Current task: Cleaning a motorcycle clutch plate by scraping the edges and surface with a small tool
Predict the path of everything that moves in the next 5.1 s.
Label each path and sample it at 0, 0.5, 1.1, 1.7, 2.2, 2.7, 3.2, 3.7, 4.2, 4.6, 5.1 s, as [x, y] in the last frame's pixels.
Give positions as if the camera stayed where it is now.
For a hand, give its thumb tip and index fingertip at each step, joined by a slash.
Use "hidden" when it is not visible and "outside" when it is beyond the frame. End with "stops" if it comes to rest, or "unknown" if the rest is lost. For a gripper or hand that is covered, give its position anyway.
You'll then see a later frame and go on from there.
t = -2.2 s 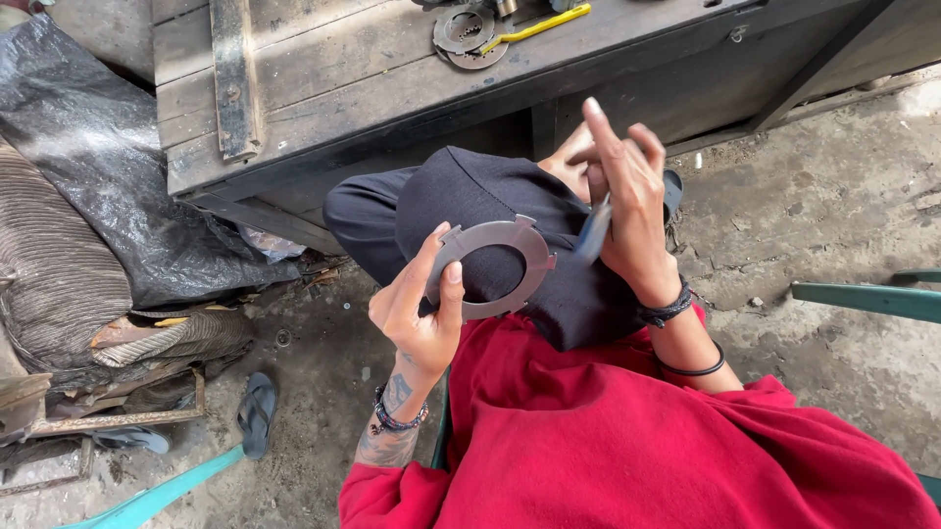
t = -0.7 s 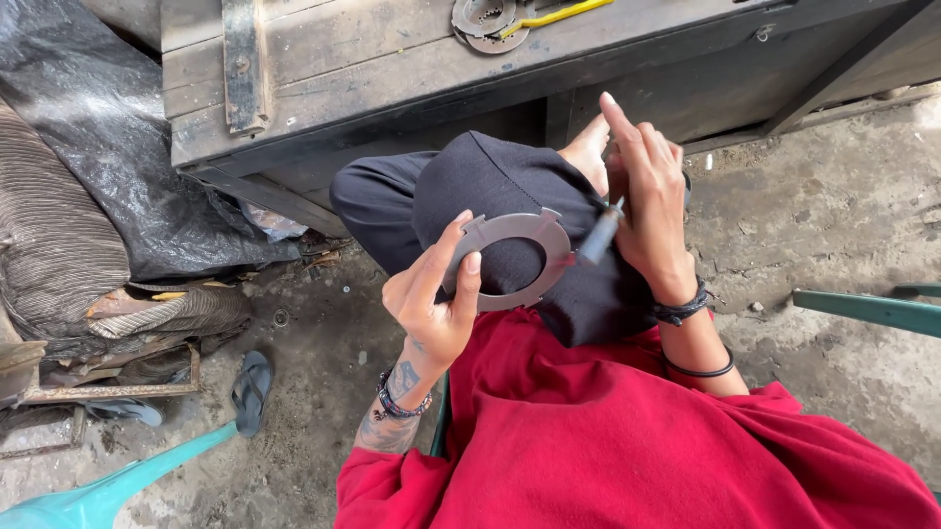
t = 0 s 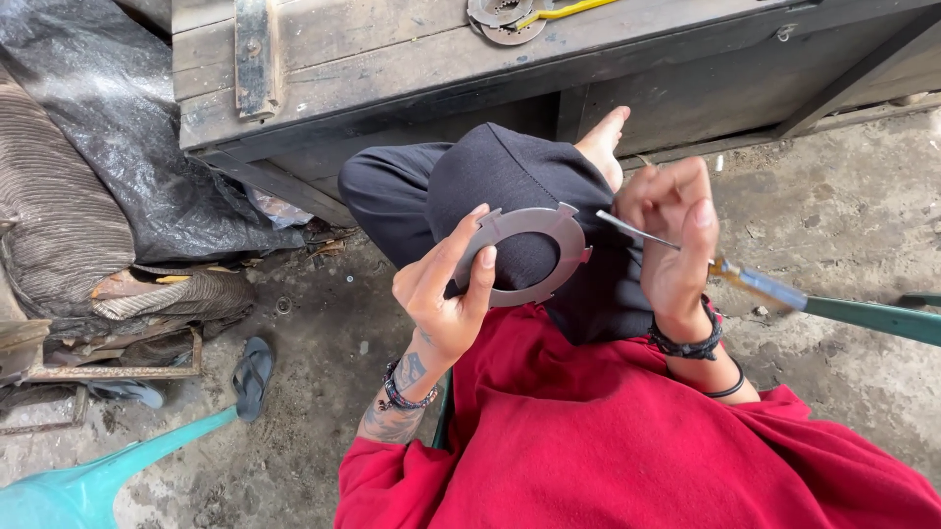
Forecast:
gray ring-shaped clutch plate with tabs: [522, 256] [521, 253] [520, 254] [517, 254] [521, 252] [541, 237] [612, 188] [586, 232] [574, 230] [581, 229] [567, 224]
blue-handled screwdriver: [706, 264] [670, 303] [650, 283] [595, 299] [595, 305] [584, 321] [674, 291] [628, 333] [638, 319] [646, 305] [633, 300]
left hand: [485, 244]/[480, 213] [487, 243]/[479, 214] [489, 242]/[487, 212] [488, 242]/[484, 209] [485, 242]/[480, 211] [508, 231]/[502, 194] [606, 188]/[609, 143] [548, 232]/[560, 204] [548, 222]/[565, 203] [552, 221]/[563, 206] [544, 216]/[551, 202]
right hand: [709, 204]/[644, 194] [636, 269]/[569, 249] [616, 246]/[589, 222] [565, 260]/[562, 246] [563, 260]/[564, 236] [544, 271]/[542, 261] [668, 240]/[649, 226] [599, 269]/[606, 259] [590, 253]/[602, 252] [602, 226]/[614, 239] [590, 220]/[599, 232]

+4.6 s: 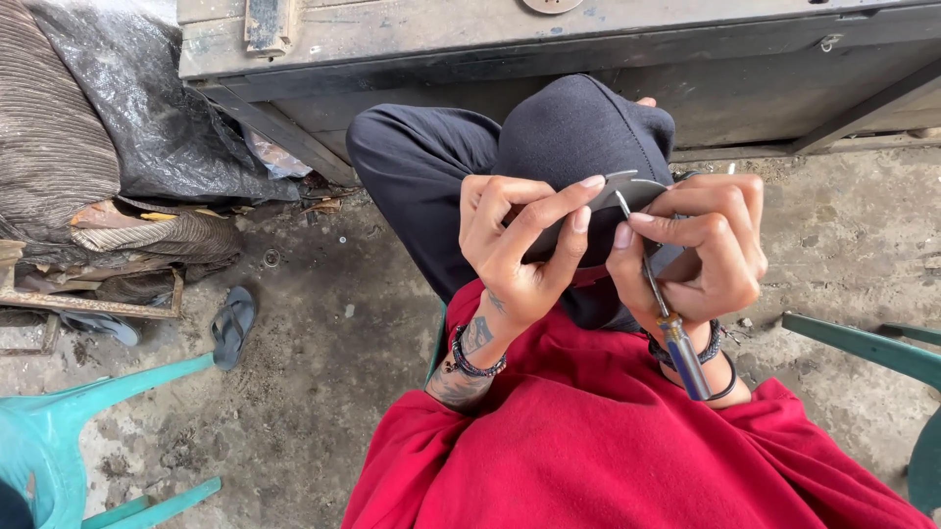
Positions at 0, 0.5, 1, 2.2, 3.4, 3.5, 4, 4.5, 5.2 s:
gray ring-shaped clutch plate with tabs: [606, 213] [593, 206] [584, 188] [585, 183] outside outside [354, 159] [351, 160] [330, 172]
blue-handled screwdriver: [662, 301] [649, 294] [620, 289] [609, 278] [578, 83] [575, 68] outside outside outside
left hand: [578, 200]/[592, 185] [569, 194]/[579, 180] [553, 177]/[563, 161] [552, 184]/[567, 163] outside outside [283, 169]/[293, 119] [252, 191]/[292, 98] [242, 205]/[273, 115]
right hand: [628, 212]/[638, 228] [617, 204]/[624, 219] [597, 205]/[600, 220] [586, 194]/[595, 195] unknown

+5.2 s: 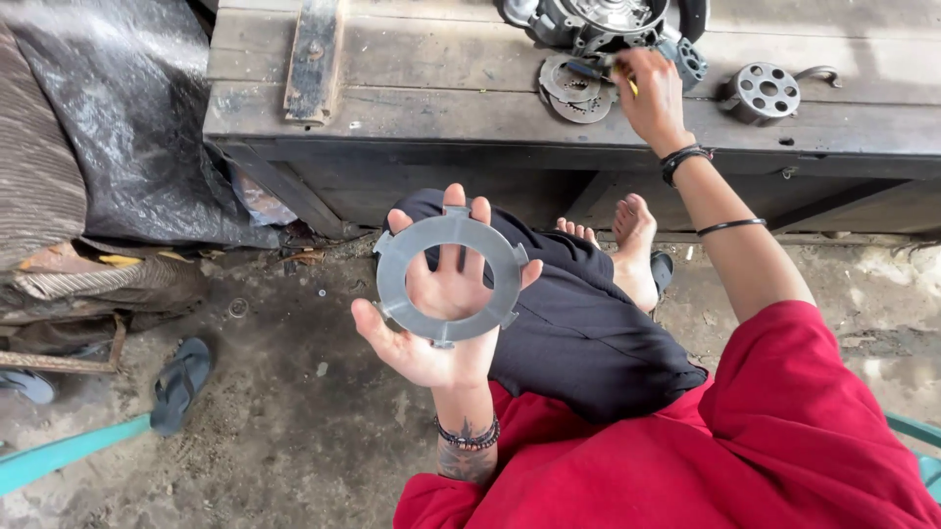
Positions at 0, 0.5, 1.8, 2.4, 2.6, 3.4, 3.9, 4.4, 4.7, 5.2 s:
gray ring-shaped clutch plate with tabs: [450, 276] [519, 294] [558, 297] [668, 353] [720, 388] [761, 397] [745, 384] [749, 389] [739, 390] [749, 388]
small yellow wire brush: [632, 84] [769, 216] [698, 182] [734, 369] [731, 427] [719, 407] [718, 392] [732, 388] [735, 390] [710, 414]
left hand: [358, 304]/[398, 216] [437, 321]/[470, 225] [455, 343]/[515, 222] [619, 365]/[693, 255] [680, 436]/[732, 286] [729, 420]/[795, 335] [655, 376]/[774, 319] [712, 395]/[781, 317] [676, 374]/[784, 328] [709, 382]/[788, 326]
right hand: [622, 74]/[620, 64] [759, 187]/[783, 122] [678, 202]/[662, 205] [712, 397]/[683, 365] [735, 425]/[708, 428] [723, 423]/[715, 384] [717, 406]/[704, 370] [723, 404]/[716, 367] [725, 406]/[723, 371] [708, 417]/[700, 386]

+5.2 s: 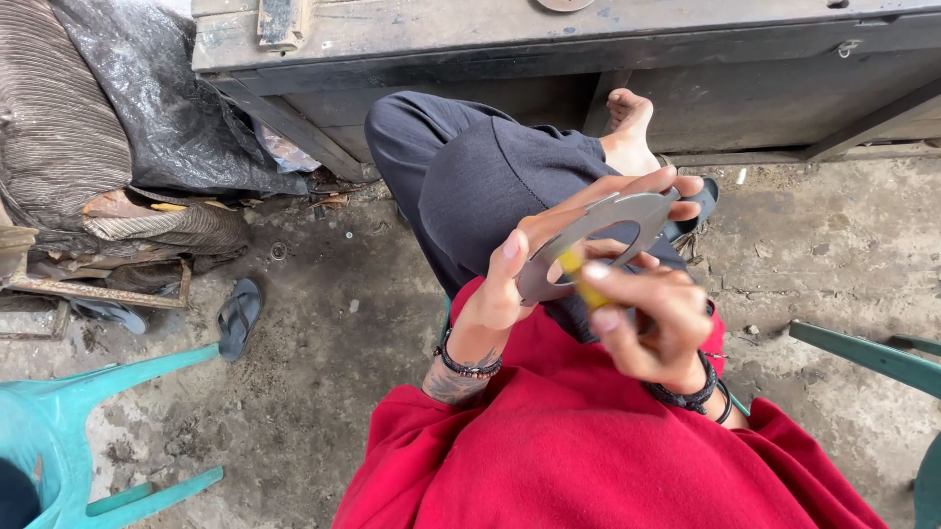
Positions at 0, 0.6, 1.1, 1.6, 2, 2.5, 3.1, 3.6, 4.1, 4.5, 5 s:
gray ring-shaped clutch plate with tabs: [595, 245] [592, 244] [591, 238] [553, 222] [552, 216] [556, 218] [575, 226] [588, 238] [599, 241] [591, 247] [573, 233]
small yellow wire brush: [591, 291] [610, 265] [591, 287] [564, 315] [570, 301] [566, 309] [573, 302] [615, 261] [576, 297] [600, 270] [644, 252]
left hand: [519, 229]/[668, 182] [517, 228]/[658, 173] [509, 240]/[652, 159] [423, 236]/[584, 142] [420, 220]/[589, 134] [437, 226]/[597, 137] [487, 235]/[621, 162] [520, 243]/[644, 170] [528, 239]/[661, 187] [490, 242]/[658, 183] [476, 250]/[605, 160]
right hand: [609, 302]/[600, 269] [621, 294]/[613, 257] [603, 306]/[594, 273] [575, 324]/[553, 300] [582, 313]/[557, 294] [577, 317]/[552, 296] [589, 312]/[571, 284] [626, 289]/[618, 255] [592, 309]/[582, 280] [616, 292]/[614, 259] [646, 270]/[653, 239]

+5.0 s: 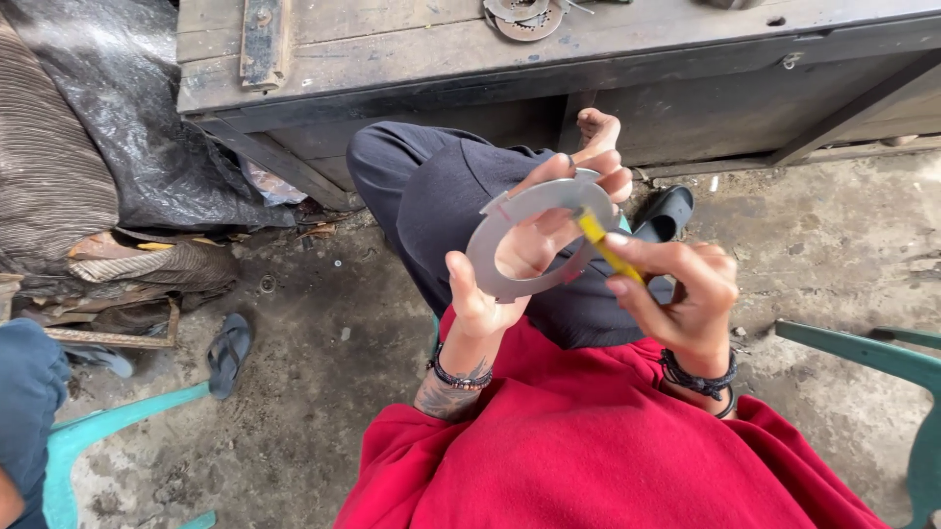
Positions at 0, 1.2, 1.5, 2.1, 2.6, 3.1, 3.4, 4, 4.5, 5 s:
gray ring-shaped clutch plate with tabs: [540, 237] [510, 222] [516, 223] [550, 235] [543, 239] [571, 243] [576, 240] [578, 241] [578, 245] [554, 246]
small yellow wire brush: [615, 254] [625, 250] [623, 251] [624, 248] [625, 235] [630, 228] [637, 223] [605, 249] [601, 258] [601, 250]
left hand: [451, 258]/[564, 168] [417, 271]/[500, 149] [421, 269]/[510, 149] [463, 298]/[561, 180] [460, 312]/[550, 190] [504, 328]/[589, 201] [516, 327]/[602, 207] [550, 346]/[601, 201] [560, 355]/[603, 210] [506, 352]/[567, 206]
right hand: [618, 271]/[622, 242] [615, 265]/[609, 253] [616, 271]/[608, 257] [616, 248]/[626, 233] [620, 241]/[629, 230] [620, 242]/[635, 228] [629, 237]/[642, 223] [602, 254]/[632, 189] [601, 255]/[624, 188] [591, 253]/[610, 188]

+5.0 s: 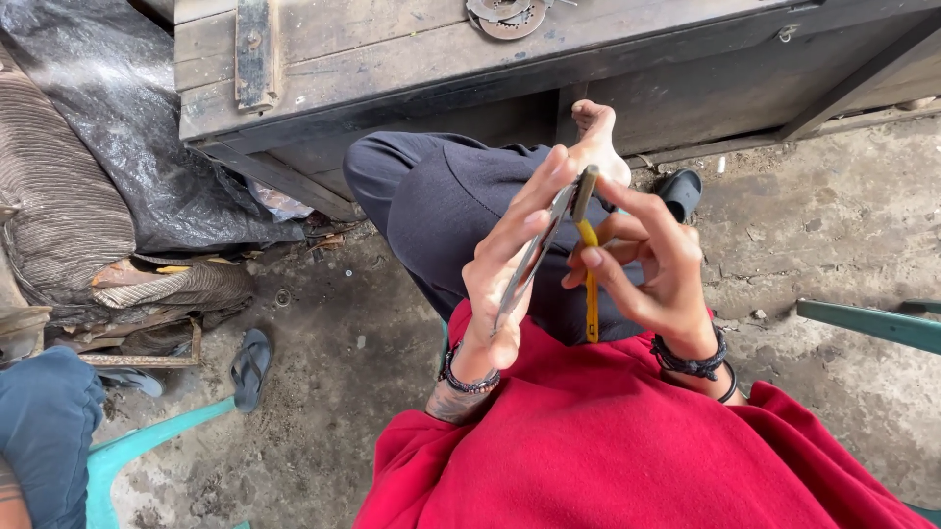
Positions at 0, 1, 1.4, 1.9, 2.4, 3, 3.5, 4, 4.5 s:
gray ring-shaped clutch plate with tabs: [532, 257] [526, 249] [512, 261] [538, 261] [547, 256] [560, 260] [569, 260] [560, 265] [559, 274]
small yellow wire brush: [590, 253] [585, 255] [576, 266] [592, 268] [588, 274] [593, 276] [601, 262] [587, 294] [591, 290]
left hand: [494, 365]/[541, 217] [472, 369]/[528, 205] [491, 361]/[541, 201] [526, 351]/[578, 210] [545, 349]/[583, 203] [572, 352]/[587, 209] [591, 355]/[592, 201] [560, 376]/[599, 191] [496, 367]/[619, 196]
right hand: [581, 257]/[594, 191] [580, 259]/[584, 184] [579, 266]/[584, 194] [592, 250]/[612, 174] [591, 272]/[609, 202] [590, 269]/[608, 197] [601, 254]/[623, 178] [584, 302]/[606, 245] [592, 304]/[594, 267]

